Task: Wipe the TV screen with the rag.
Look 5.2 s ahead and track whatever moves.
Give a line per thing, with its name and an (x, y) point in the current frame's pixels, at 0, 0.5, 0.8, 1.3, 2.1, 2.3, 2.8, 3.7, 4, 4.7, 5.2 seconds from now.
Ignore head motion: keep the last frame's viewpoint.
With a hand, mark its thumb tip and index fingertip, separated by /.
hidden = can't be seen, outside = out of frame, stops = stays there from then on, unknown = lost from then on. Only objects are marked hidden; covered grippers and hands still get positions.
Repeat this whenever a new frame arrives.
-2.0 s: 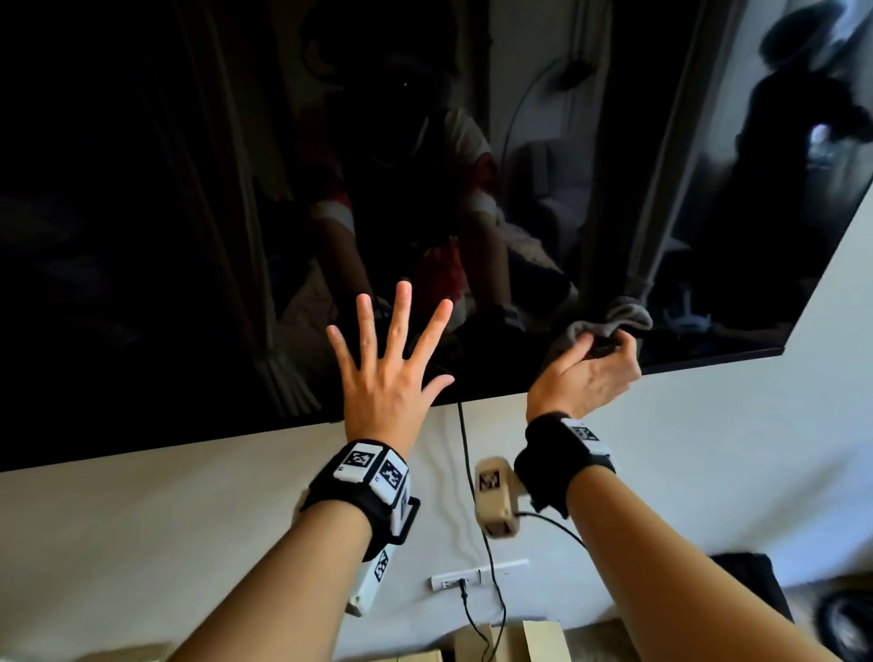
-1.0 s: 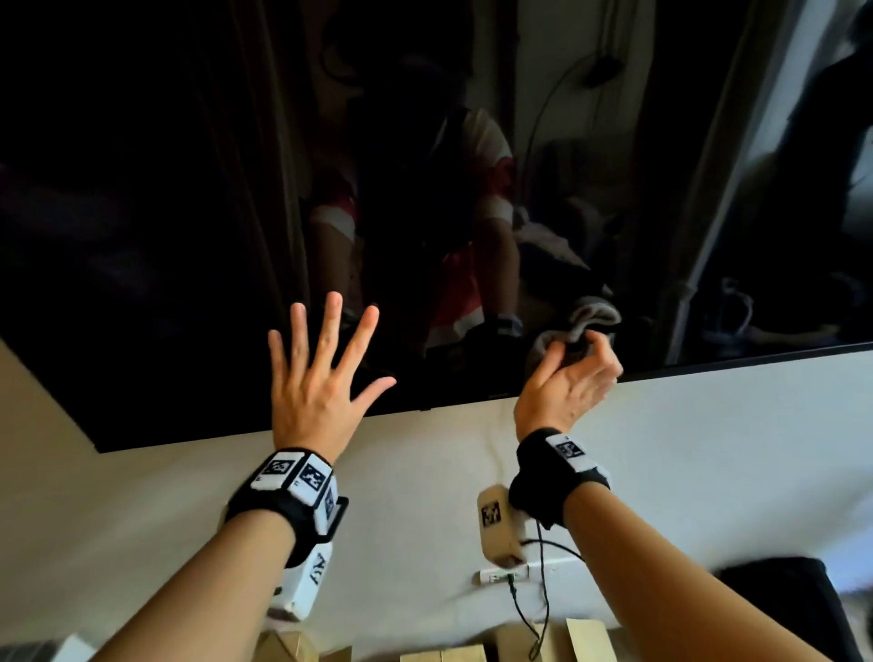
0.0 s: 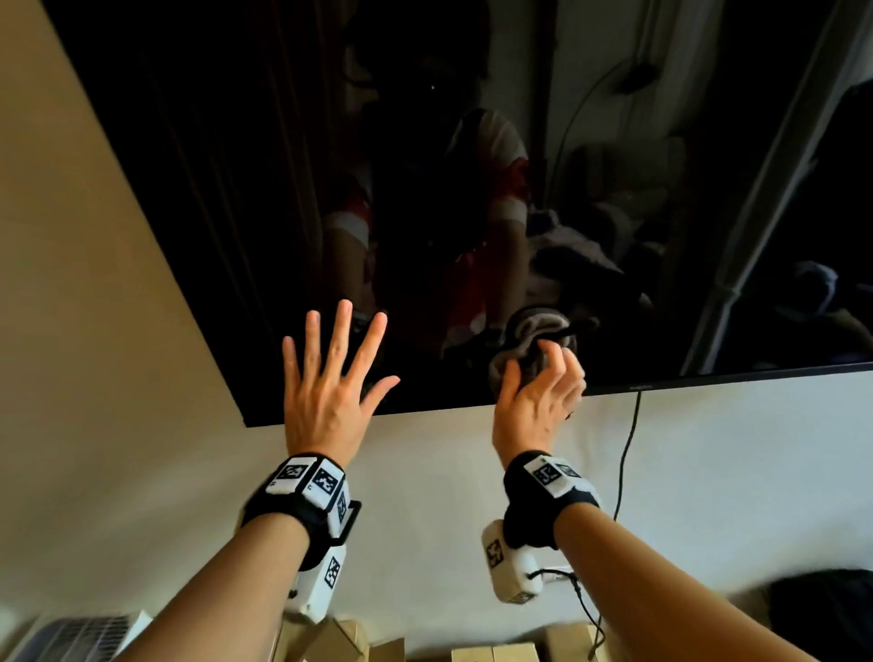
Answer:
dark gray rag: (535, 352) (489, 357) (419, 372) (387, 370) (332, 387) (340, 384) (411, 384) (642, 373) (703, 367) outside outside
left hand: (393, 375)/(374, 316) (386, 376)/(372, 319) (322, 383)/(306, 334) (304, 395)/(290, 346) (255, 425)/(240, 390) (257, 418)/(234, 400) (309, 421)/(280, 409) (543, 395)/(506, 390) (569, 391)/(529, 397) (774, 371)/(736, 360) (859, 363)/(839, 359)
right hand: (519, 362)/(548, 343) (473, 369)/(494, 344) (400, 389)/(414, 361) (364, 386)/(375, 359) (311, 405)/(297, 380) (323, 404)/(305, 377) (390, 406)/(373, 379) (623, 397)/(611, 367) (682, 392)/(670, 363) outside/(871, 345) outside

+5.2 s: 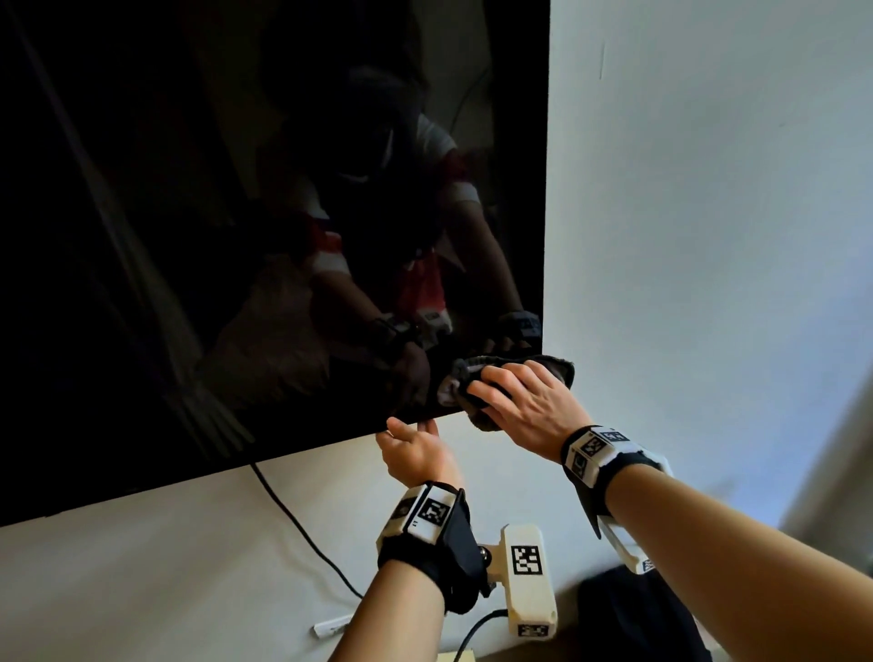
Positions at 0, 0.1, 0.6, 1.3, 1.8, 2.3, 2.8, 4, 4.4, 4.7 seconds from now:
dark gray rag: (507, 379) (518, 373) (538, 272) (533, 111) (535, 3) outside outside outside outside outside
left hand: (389, 421)/(399, 411) (420, 408)/(448, 414) (431, 260)/(420, 209) (412, 270)/(400, 207) (402, 93)/outside (394, 60)/outside (378, 26)/outside outside outside outside
right hand: (484, 398)/(471, 376) (497, 388)/(487, 367) (526, 296)/(541, 273) (541, 89)/(554, 104) outside/(551, 14) outside outside outside outside outside

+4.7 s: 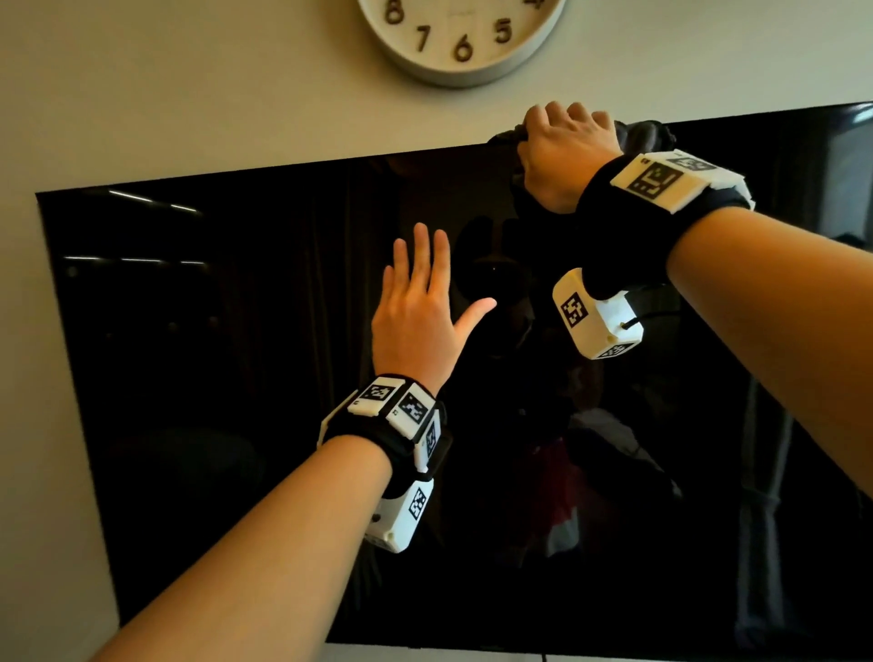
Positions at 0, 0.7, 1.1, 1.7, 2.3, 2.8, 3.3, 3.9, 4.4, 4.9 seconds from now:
dark gray rag: (580, 141) (380, 162) (288, 172) (163, 187) (112, 191) (94, 204) (114, 315) (130, 391) (147, 474) (156, 541)
left hand: (487, 299)/(437, 241) (290, 298)/(264, 240) (231, 296)/(207, 244) (133, 324)/(114, 273) (56, 311)/(38, 272) (55, 349)/(62, 309) (66, 388)/(79, 354) (76, 438)/(85, 401) (90, 510)/(91, 459) (101, 559)/(109, 515)
right hand: (517, 147)/(531, 124) (323, 172)/(343, 149) (233, 177)/(256, 159) (111, 193)/(130, 173) (58, 202)/(73, 176) (61, 233)/(51, 173) (90, 349)/(81, 296) (99, 423)/(107, 373) (113, 503)/(127, 456) (125, 572)/(136, 527)

